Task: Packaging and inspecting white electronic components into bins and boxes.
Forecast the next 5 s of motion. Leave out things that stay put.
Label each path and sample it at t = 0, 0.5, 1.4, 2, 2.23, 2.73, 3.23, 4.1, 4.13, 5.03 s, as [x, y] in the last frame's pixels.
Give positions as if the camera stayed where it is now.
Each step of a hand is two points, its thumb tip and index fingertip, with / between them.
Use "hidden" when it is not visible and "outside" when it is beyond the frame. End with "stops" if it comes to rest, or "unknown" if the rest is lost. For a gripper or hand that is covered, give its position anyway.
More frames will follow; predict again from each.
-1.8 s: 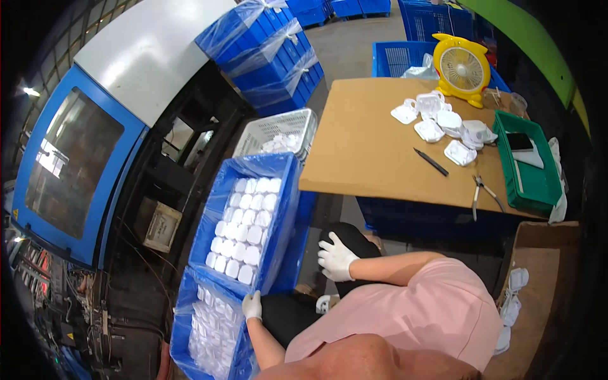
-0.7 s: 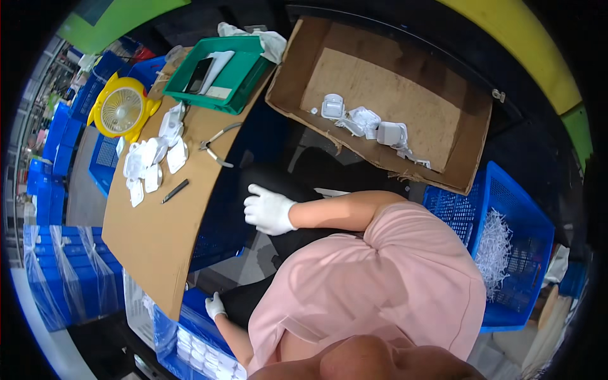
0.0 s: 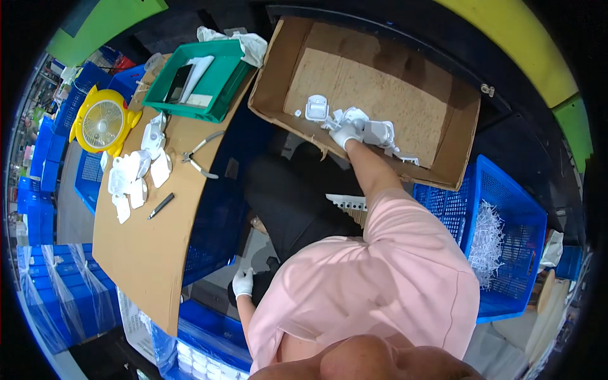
thin white plastic sprue: [333, 124] [432, 92] hidden hidden hidden hidden hidden hidden hidden hidden
thin white plastic sprue: [409, 159] [409, 159] [409, 159] [401, 148] [385, 137] hidden hidden hidden hidden hidden
left hand: [251, 269]/[248, 273] [263, 263]/[258, 268] [259, 258]/[255, 262] [258, 263]/[255, 266] [257, 264]/[254, 267] [254, 266]/[251, 269] [250, 273]/[248, 277] [227, 289]/[225, 292] stops
right hand: [329, 130]/[340, 122] [427, 97]/[423, 102] [426, 121]/[429, 111] [407, 137]/[411, 139] [387, 126]/[388, 126] [389, 185]/[388, 191] unknown

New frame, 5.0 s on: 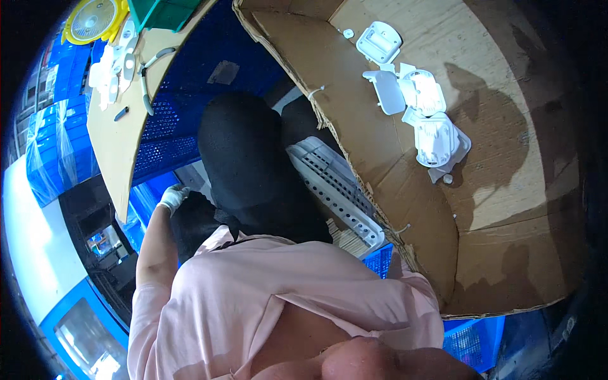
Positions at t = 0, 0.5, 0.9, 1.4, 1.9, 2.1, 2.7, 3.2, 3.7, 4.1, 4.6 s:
white molded plastic part: [435, 142] [435, 142] [435, 142] [435, 142] [435, 142] [435, 142] [435, 142] [435, 142] [416, 102] [264, 72] [137, 226]
left hand: [188, 189]/[186, 187] [189, 189]/[188, 190] [190, 189]/[189, 188] [185, 183]/[184, 185] [211, 154]/[209, 155] [216, 150]/[216, 149] [227, 145]/[229, 144] [214, 180]/[218, 177] [219, 175]/[222, 173] [213, 191]/[211, 164] [141, 226]/[142, 191]

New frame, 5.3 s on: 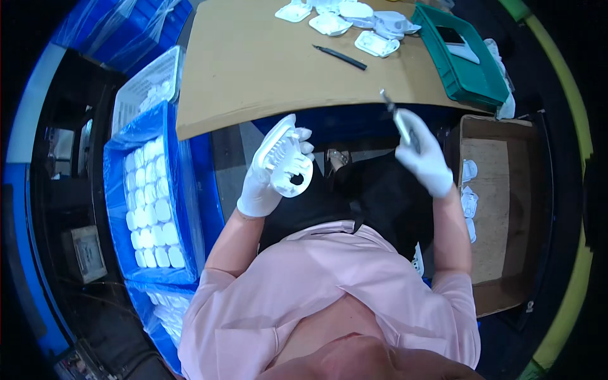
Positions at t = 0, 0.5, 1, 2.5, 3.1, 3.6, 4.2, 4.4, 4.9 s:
white-handled cutting pliers: [399, 120] [354, 193] [352, 197] [399, 186] [476, 203] [468, 247] [474, 236] [479, 242] [486, 232]
white molded plastic part: [284, 159] [327, 151] [329, 157] [362, 102] [375, 36] stops
left hand: [263, 167]/[293, 118] [322, 185]/[334, 122] [325, 187]/[340, 132] [354, 67]/[379, 84] [301, 168]/[298, 154] [257, 193]/[264, 194] [258, 221]/[248, 220] [240, 220]/[234, 216] [248, 227]/[248, 224]
right hand: [400, 148]/[399, 114] [385, 213]/[367, 184] [378, 211]/[358, 184] [398, 204]/[402, 188] [466, 208]/[474, 204] [459, 240]/[458, 246] [467, 230]/[466, 236] [468, 228]/[465, 234] [474, 226]/[472, 233]

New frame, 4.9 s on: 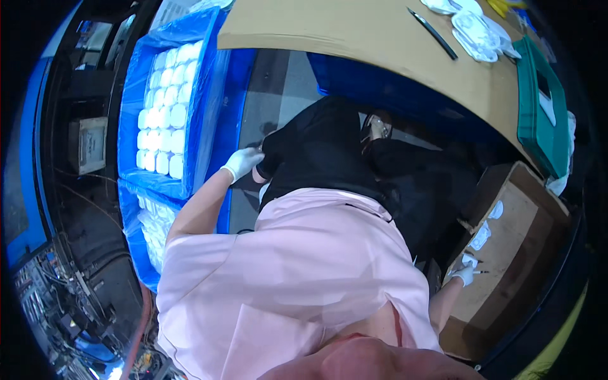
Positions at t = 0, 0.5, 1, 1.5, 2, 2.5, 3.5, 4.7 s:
white-handled cutting pliers: [476, 273] [490, 288] [470, 258] [397, 175] [376, 188] [379, 196] [422, 189] [492, 241]
white molded plastic part: [468, 261] [472, 268] [438, 152] [365, 126] [375, 139] [376, 152] [403, 105] [471, 32]
left hand: [260, 160]/[260, 157] [286, 152]/[279, 145] [398, 148]/[410, 144] [360, 115]/[393, 91] [375, 159]/[406, 111] [370, 182]/[408, 139] [403, 68]/[424, 89] [383, 151]/[384, 152]
right hand: [469, 260]/[464, 265] [485, 272]/[483, 274] [450, 192]/[465, 181] [393, 198]/[406, 163] [386, 213]/[393, 183] [387, 209]/[385, 188] [413, 208]/[428, 189] [482, 238]/[485, 241]

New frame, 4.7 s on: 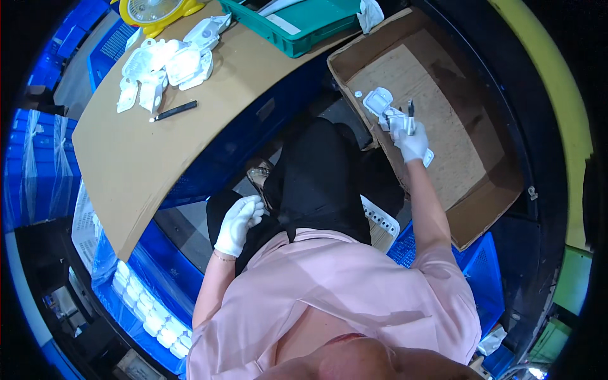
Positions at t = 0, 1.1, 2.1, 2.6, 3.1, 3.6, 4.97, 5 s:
white-handled cutting pliers: [410, 117] [285, 173] [280, 185] [279, 161] [243, 65] [230, 60] [220, 62] [220, 62]
white molded plastic part: [396, 122] [244, 212] [232, 198] [148, 148] [137, 138] [142, 134] stops
left hand: [251, 202]/[258, 197] [232, 224]/[259, 184] [214, 201]/[240, 171] [142, 145]/[149, 137] [144, 134]/[120, 147] [150, 129]/[127, 140] stops
right hand: [401, 128]/[408, 124] [288, 203]/[278, 175] [287, 212]/[277, 189] [286, 188]/[277, 166] [243, 85]/[252, 63] [227, 62]/[245, 38] [47, 198]/[36, 184] [51, 200]/[38, 185]

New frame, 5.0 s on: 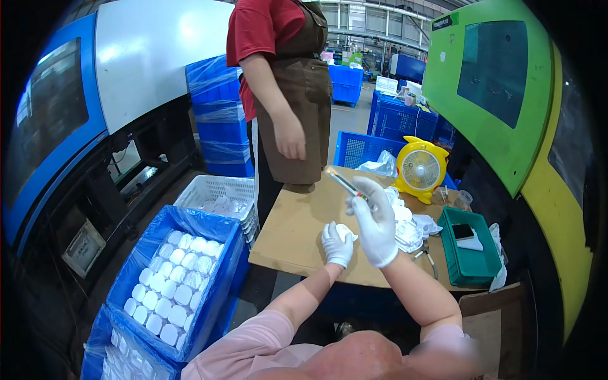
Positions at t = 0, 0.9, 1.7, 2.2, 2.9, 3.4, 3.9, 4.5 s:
slim blade case with orange tip: [345, 182] [397, 288] [394, 279] [372, 266] [340, 204] [323, 170] [311, 153] [319, 97]
left hand: [348, 234]/[333, 223] [361, 276]/[359, 246] [367, 271]/[372, 253] [335, 253]/[336, 241] [309, 238]/[302, 230] stops
right hand: [355, 200]/[354, 180] [380, 301]/[385, 280] [389, 294]/[396, 280] [380, 275]/[381, 266] [356, 209]/[354, 201] [337, 170]/[336, 164] [313, 148]/[314, 143] [357, 196]/[365, 177]

